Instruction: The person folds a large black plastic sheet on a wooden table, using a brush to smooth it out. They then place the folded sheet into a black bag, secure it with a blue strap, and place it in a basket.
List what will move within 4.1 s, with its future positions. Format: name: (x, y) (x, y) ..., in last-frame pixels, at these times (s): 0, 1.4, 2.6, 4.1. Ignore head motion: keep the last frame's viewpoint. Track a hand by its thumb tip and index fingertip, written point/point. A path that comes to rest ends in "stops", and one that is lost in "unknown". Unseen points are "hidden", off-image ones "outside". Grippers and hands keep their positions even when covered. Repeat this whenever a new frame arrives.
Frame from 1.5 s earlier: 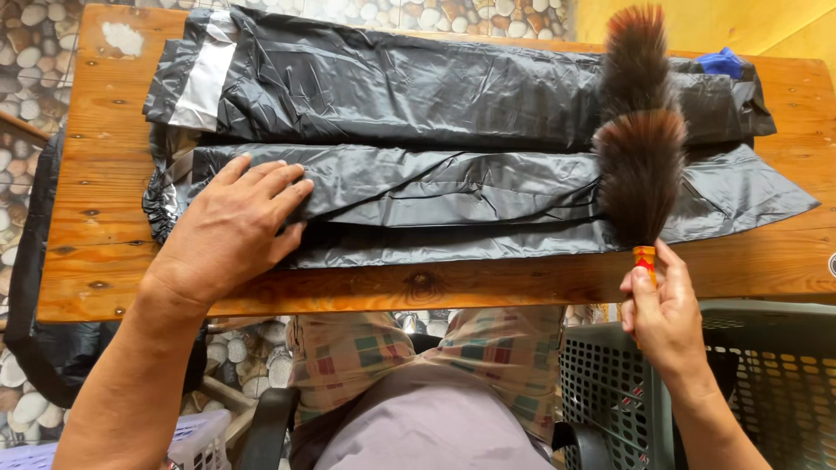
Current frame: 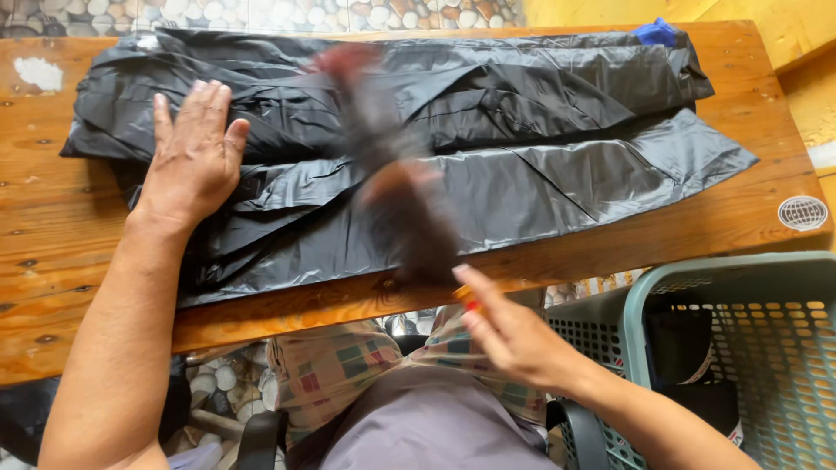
black plastic sheet with blue corner: (418, 150) (419, 150) (403, 105) (402, 106)
feather duster with orange handle: (405, 202) (332, 218) (813, 123) (752, 114)
left hand: (246, 129)/(226, 89) (208, 149)/(187, 119) (311, 58)/(282, 58) (400, 64)/(371, 56)
right hand: (470, 322)/(456, 271) (438, 332)/(424, 271) (733, 244)/(776, 216) (585, 70)/(605, 24)

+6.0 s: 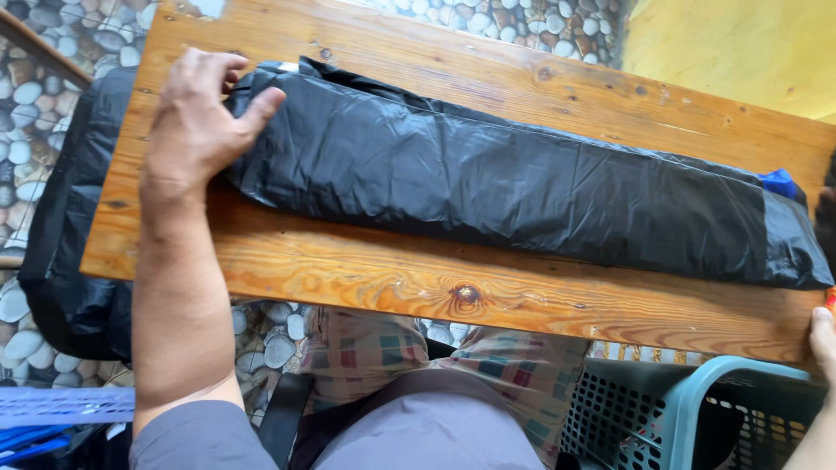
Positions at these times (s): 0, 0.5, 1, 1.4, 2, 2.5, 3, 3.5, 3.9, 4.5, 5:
black plastic sheet with blue corner: (509, 183) (504, 183) (524, 174) (473, 184) (527, 182) (490, 188) (500, 187) (511, 186) (504, 203) (506, 192) (508, 159)
feather duster with orange handle: hidden (681, 217) (502, 209) (803, 274) (425, 215) (567, 204) outside outside stops
left hand: (276, 93)/(244, 68) (284, 98)/(254, 77) (285, 100)/(255, 77) (278, 98)/(249, 78) (264, 69)/(242, 75) (301, 107)/(256, 72) (287, 102)/(260, 60) (374, 135)/(372, 77) (360, 134)/(355, 96) (374, 144)/(340, 116) (371, 201)/(359, 174)

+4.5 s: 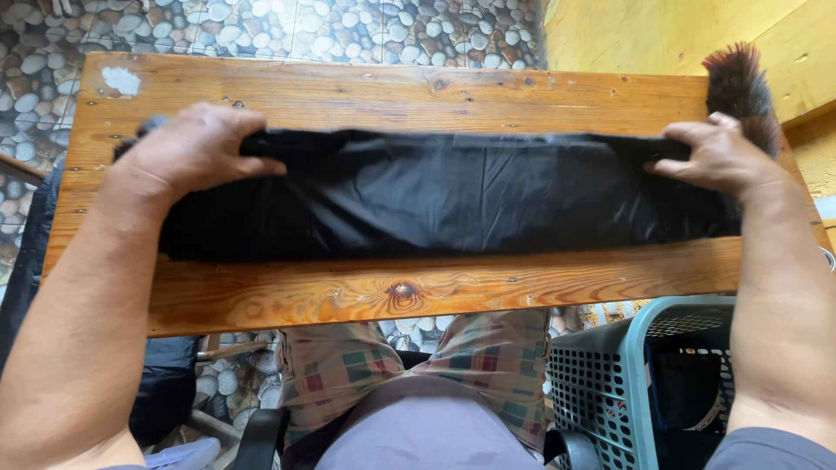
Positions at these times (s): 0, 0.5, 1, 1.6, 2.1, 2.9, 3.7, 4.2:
black plastic sheet with blue corner: (438, 193) (431, 163) (424, 166) (431, 166) (427, 168) (421, 165) (417, 167) (424, 161)
feather duster with orange handle: (752, 120) (752, 120) (745, 153) (313, 256) (351, 212) (746, 148) stops
left hand: (281, 171)/(246, 153) (291, 222)/(274, 200) (238, 193)/(203, 152) (213, 191)/(178, 148) (223, 196)/(183, 152) (255, 222)/(240, 170) (238, 206)/(260, 192) (252, 218)/(251, 178)
right hand: (652, 171)/(665, 133) (667, 218)/(655, 208) (764, 212)/(769, 224) (424, 344)/(412, 306) (422, 323)/(412, 269) (739, 213)/(757, 194) (604, 215)/(628, 169) (533, 208)/(513, 177)

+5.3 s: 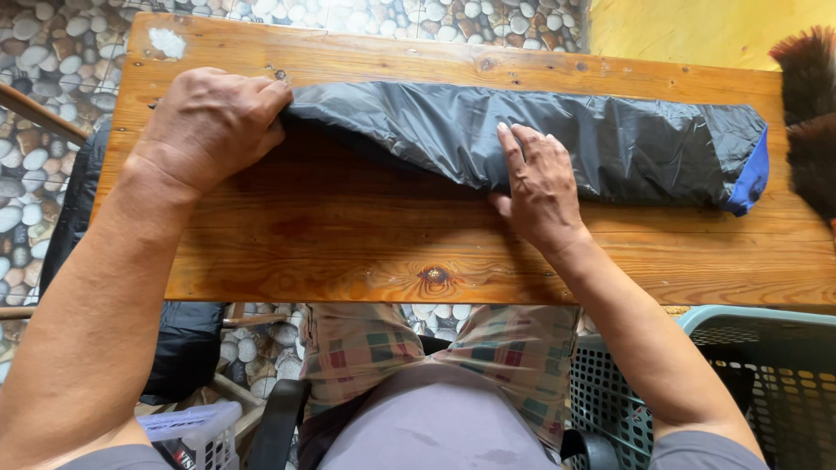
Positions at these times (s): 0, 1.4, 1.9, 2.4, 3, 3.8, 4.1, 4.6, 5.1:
black plastic sheet with blue corner: (464, 137) (455, 163) (445, 167) (474, 171) (477, 171) (479, 170) (470, 167) (477, 169) (486, 167)
feather duster with orange handle: (815, 154) (815, 154) (815, 154) (815, 154) hidden hidden (701, 158) (297, 211) (358, 210)
left hand: (269, 116)/(262, 112) (389, 156)/(378, 98) (347, 149)/(325, 102) (302, 133)/(287, 96) (281, 124)/(276, 96) (246, 126)/(218, 100) (244, 122)/(219, 101) (218, 109)/(216, 100) (273, 124)/(254, 130)
right hand: (500, 192)/(504, 128) (538, 151)/(551, 108) (657, 147)/(670, 121) (675, 146)/(679, 124) (691, 144)/(692, 126) unknown

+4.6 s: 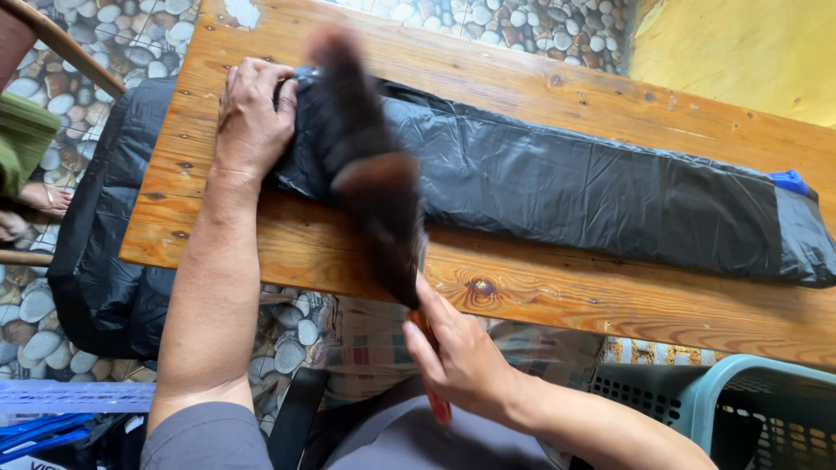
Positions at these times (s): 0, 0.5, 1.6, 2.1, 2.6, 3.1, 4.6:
feather duster with orange handle: (376, 202) (428, 210) outside outside hidden hidden hidden
left hand: (293, 85)/(291, 75) (345, 108)/(325, 112) (449, 151)/(426, 97) (385, 120)/(363, 74) (361, 110)/(345, 72) (362, 113)/(344, 73) (334, 172)/(298, 161)
right hand: (409, 331)/(416, 274) (472, 333)/(464, 273) (797, 217)/(824, 183) (736, 208)/(751, 179) (751, 200)/(751, 180) (387, 164)/(392, 117) (358, 153)/(368, 112)

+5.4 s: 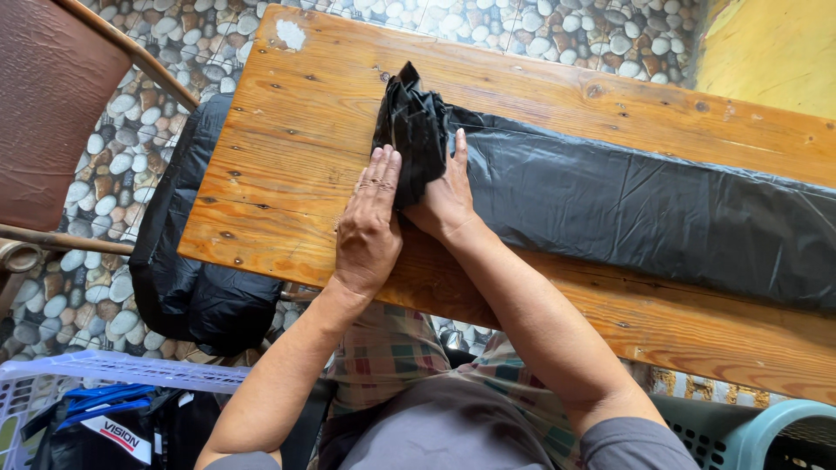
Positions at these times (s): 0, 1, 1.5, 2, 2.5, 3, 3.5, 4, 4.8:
black plastic sheet with blue corner: (601, 205) (618, 205) (618, 202) (620, 201) (628, 202) (632, 205) (647, 210) (670, 215) (689, 219)
left hand: (383, 207)/(398, 155) (434, 173)/(418, 125) (451, 175)/(442, 130) (452, 177)/(441, 131) (416, 168)/(381, 122) (406, 181)/(378, 164) (460, 195)/(407, 156) (448, 204)/(425, 152) (470, 240)/(473, 179)
right hand: (396, 187)/(397, 140) (436, 182)/(438, 143) (458, 168)/(455, 138) (456, 179)/(452, 148) (457, 179)/(452, 150) (457, 178)/(452, 148) (457, 186)/(457, 147) (459, 178)/(475, 160) (513, 156)/(525, 145)

